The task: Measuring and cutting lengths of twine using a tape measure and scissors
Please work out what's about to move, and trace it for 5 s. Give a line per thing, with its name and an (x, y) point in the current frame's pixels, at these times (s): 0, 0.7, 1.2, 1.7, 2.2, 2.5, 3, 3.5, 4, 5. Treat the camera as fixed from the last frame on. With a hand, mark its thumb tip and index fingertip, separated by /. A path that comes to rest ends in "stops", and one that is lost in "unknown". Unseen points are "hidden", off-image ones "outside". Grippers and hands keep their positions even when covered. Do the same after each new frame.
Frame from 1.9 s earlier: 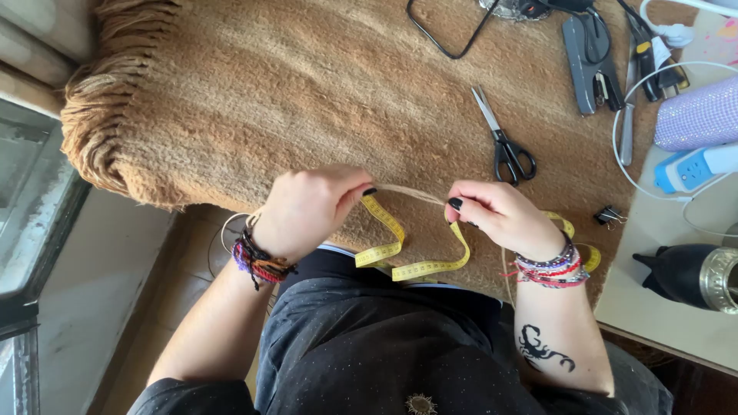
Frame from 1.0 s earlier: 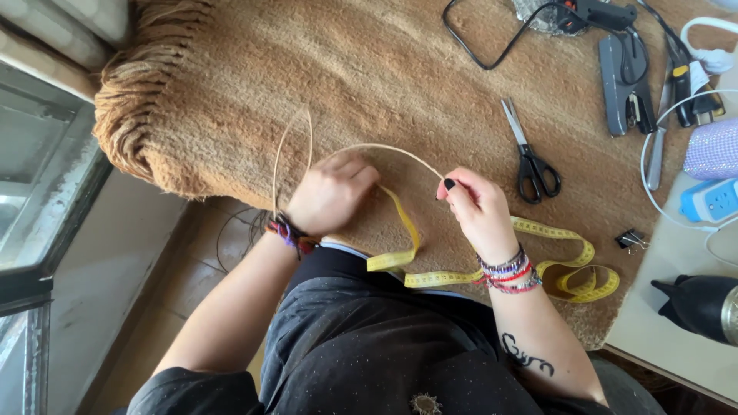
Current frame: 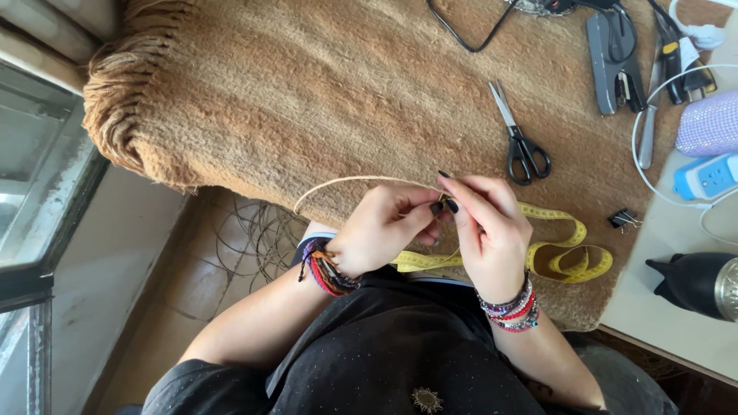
yellow tape measure: (444, 262) (455, 221) (464, 209) (464, 196) (474, 238) (466, 197) (453, 192) (466, 204) (448, 203) (446, 196)
tan twine: (386, 179) (427, 171) (430, 162) (435, 163) (477, 210) (461, 186) (424, 190) (473, 197) (450, 194) (443, 186)
left hand: (434, 209)/(448, 213) (408, 152)/(401, 179) (374, 123)/(374, 148) (322, 104)/(322, 136) (474, 212)/(470, 206) (403, 161)/(398, 166) (358, 138)/(348, 113) (446, 189)/(438, 188) (388, 176)/(381, 180) (368, 166)/(355, 169)
right hand: (462, 195)/(446, 179) (469, 216)/(457, 221) (493, 212)/(476, 213) (545, 224)/(535, 238) (482, 220)/(487, 238) (524, 212)/(511, 201) (517, 212)/(512, 202) (514, 207)/(506, 198) (510, 215)/(506, 205) (519, 210)/(514, 204)

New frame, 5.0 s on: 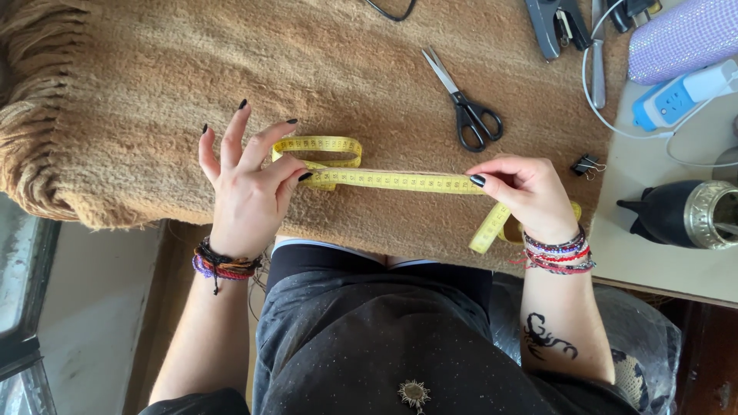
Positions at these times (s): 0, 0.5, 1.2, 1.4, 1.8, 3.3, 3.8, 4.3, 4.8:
yellow tape measure: (398, 181) (405, 171) (427, 165) (427, 165) (427, 165) (427, 165) (427, 165) (427, 165) (423, 161)
black-handled scissors: (461, 103) (461, 103) (461, 103) (461, 103) (471, 105) (420, 221) (427, 224) (506, 186) (478, 162)
tan twine: (392, 172) (405, 160) (444, 160) (439, 147) (429, 146) (428, 202) (415, 209) (428, 213) (449, 222)
left hand: (308, 168)/(297, 174) (315, 158)/(311, 160) (439, 160)/(435, 161) (421, 147)/(421, 143) (403, 150)/(404, 144) (402, 210)/(410, 227) (409, 215)/(411, 242) (425, 220)/(423, 240) (452, 205)/(447, 211)
right hand: (476, 180)/(471, 174) (482, 173)/(477, 168) (456, 160)/(449, 153) (484, 136)/(474, 115) (474, 142)/(486, 119) (417, 255)/(417, 239) (416, 250)/(415, 254) (504, 208)/(513, 180) (487, 186)/(490, 155)

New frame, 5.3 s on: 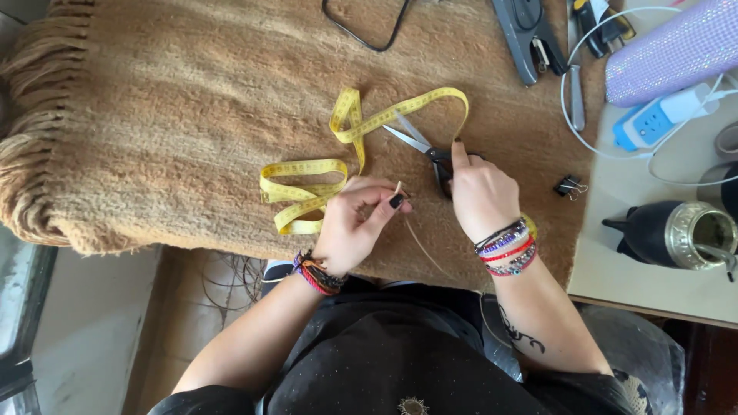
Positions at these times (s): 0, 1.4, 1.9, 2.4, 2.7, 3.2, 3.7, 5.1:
yellow tape measure: (386, 118) (367, 149) stops
black-handled scissors: (434, 154) (432, 190) stops
tan twine: (405, 217) (396, 312) (404, 309) (412, 333) (421, 324) (403, 328) (428, 292) (405, 291)
left hand: (398, 198)/(403, 211) (392, 312)/(398, 303) (380, 300)/(390, 295) (410, 332)/(414, 308) (402, 319)/(400, 327) (353, 308)/(362, 258) (303, 293)/(319, 287) (297, 293)/(301, 292)
right hand: (454, 187)/(460, 143) (410, 314)/(389, 321) (423, 319)/(416, 326) (442, 328)/(434, 332) (449, 322)/(437, 319) (488, 324)/(485, 334) (544, 308)/(540, 323) (516, 308)/(508, 317)

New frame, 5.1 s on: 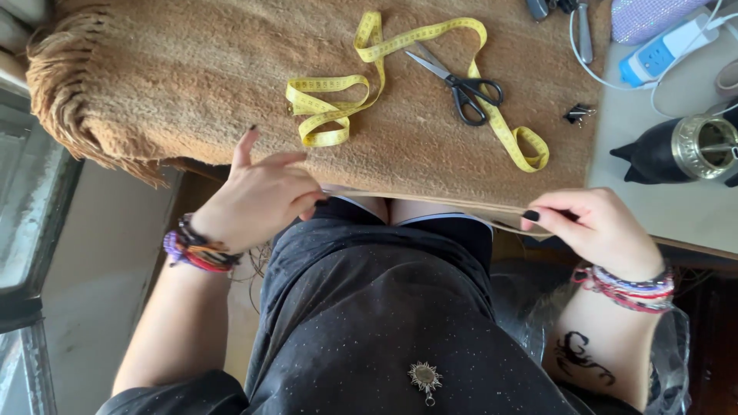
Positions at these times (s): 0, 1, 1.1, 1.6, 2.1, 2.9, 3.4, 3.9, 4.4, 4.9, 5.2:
tan twine: (424, 199) (462, 225) (458, 211) (448, 184) (433, 190) (440, 208) (449, 201) (442, 196) (444, 214) (444, 204) (445, 213)
left hand: (320, 199)/(322, 204) (450, 225)/(449, 218) (427, 213)/(428, 213) (377, 191)/(371, 189) (371, 190)/(366, 190) (378, 195)/(377, 214) (368, 185)/(359, 198) (385, 183)/(376, 192) (423, 210)/(420, 214) (403, 199)/(401, 208) (426, 206)/(425, 204)
right hand: (532, 213)/(523, 226) (477, 224)/(469, 228) (496, 218)/(486, 223) (529, 198)/(516, 212) (492, 199)/(476, 208) (504, 222)/(496, 219) (532, 230)/(518, 227) (502, 229)/(484, 207) (471, 227)/(454, 206) (486, 219)/(471, 211) (466, 222)/(451, 206)

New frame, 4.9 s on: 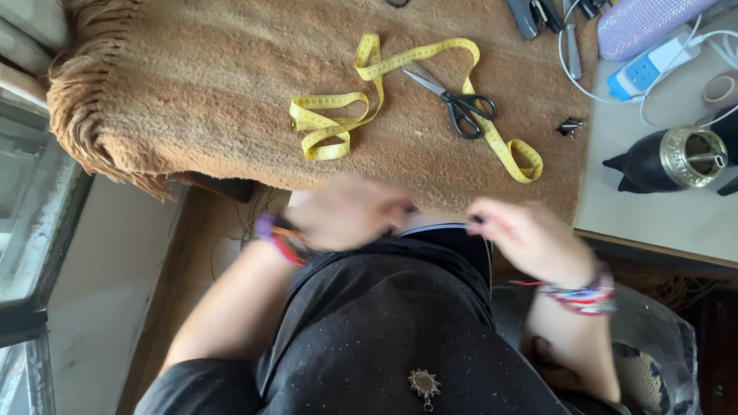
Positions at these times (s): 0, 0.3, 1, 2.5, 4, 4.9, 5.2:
tan twine: (441, 216) (441, 225) (436, 215) (428, 211) (424, 223) (426, 200) (433, 226)
left hand: (400, 211)/(398, 220) (422, 217)/(422, 216) (407, 204)/(409, 202) (415, 192)/(406, 164) (392, 231)/(387, 197) (342, 198)/(348, 186) (411, 237)/(405, 213)
right hand: (481, 230)/(467, 222) (462, 233)/(447, 218) (457, 226)/(451, 234) (452, 225)/(454, 242) (460, 225)/(452, 228) (508, 217)/(495, 222) (462, 225)/(456, 229)

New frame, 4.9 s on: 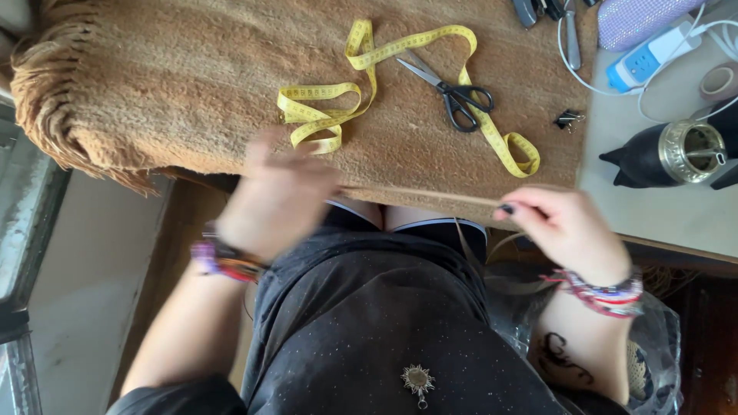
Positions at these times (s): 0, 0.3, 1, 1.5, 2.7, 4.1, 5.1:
tan twine: (421, 195) (428, 222) (449, 221) (445, 228) (443, 218) (426, 193) (421, 195)
left hand: (334, 192)/(340, 179) (406, 233)/(399, 209) (431, 216)/(433, 211) (433, 228)/(420, 207) (431, 228)/(431, 216) (349, 192)/(346, 172) (321, 190)/(320, 185)
right hand: (504, 212)/(492, 217) (458, 220)/(452, 225) (470, 218)/(461, 219) (463, 221)/(457, 224) (457, 215)/(452, 219) (511, 207)/(498, 210) (524, 209)/(512, 218)

